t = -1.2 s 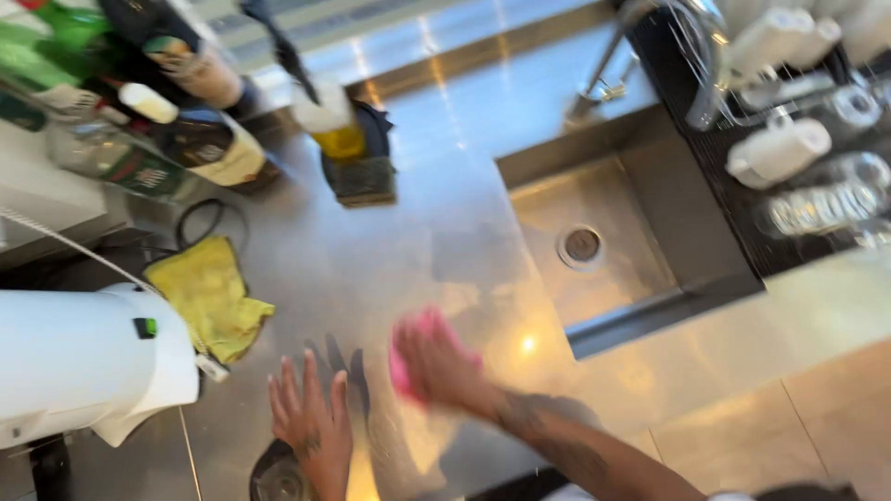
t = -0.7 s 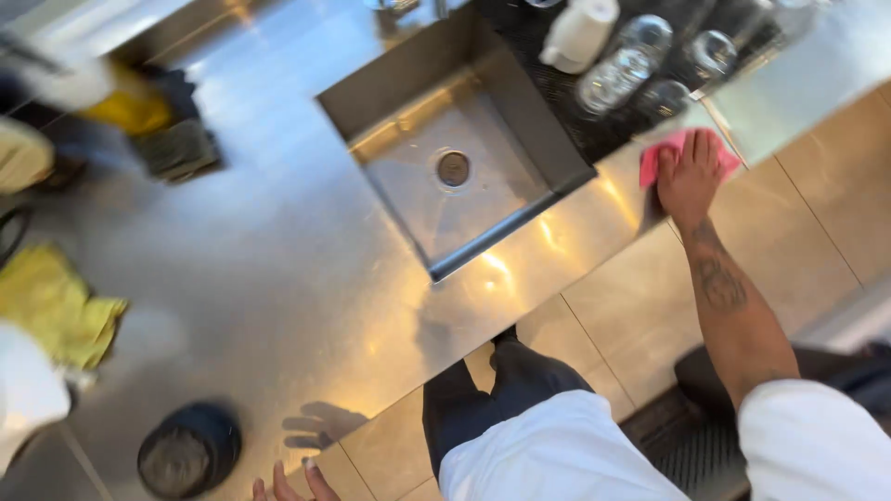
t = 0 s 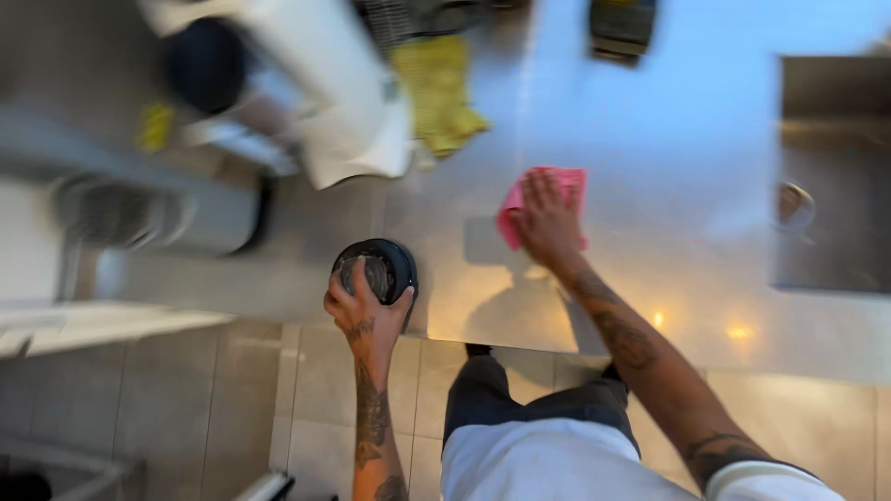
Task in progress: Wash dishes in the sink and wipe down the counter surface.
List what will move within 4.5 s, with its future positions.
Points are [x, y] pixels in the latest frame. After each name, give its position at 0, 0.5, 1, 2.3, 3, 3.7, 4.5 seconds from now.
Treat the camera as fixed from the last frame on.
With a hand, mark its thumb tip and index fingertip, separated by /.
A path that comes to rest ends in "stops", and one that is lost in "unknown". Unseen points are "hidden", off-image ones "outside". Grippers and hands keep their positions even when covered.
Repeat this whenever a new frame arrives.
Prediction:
pink cleaning cloth: [544, 206] [446, 294] [257, 195] [807, 328] outside outside outside
round black container: [374, 276] [163, 288] [108, 281] hidden hidden hidden hidden
left hand: [405, 285]/[356, 256] [193, 297]/[136, 273] [153, 344]/[91, 335] [764, 400]/[756, 367] outside outside outside
right hand: [511, 208]/[521, 177] [439, 311]/[435, 276] [231, 194]/[236, 160] [788, 323]/[818, 294] outside outside outside

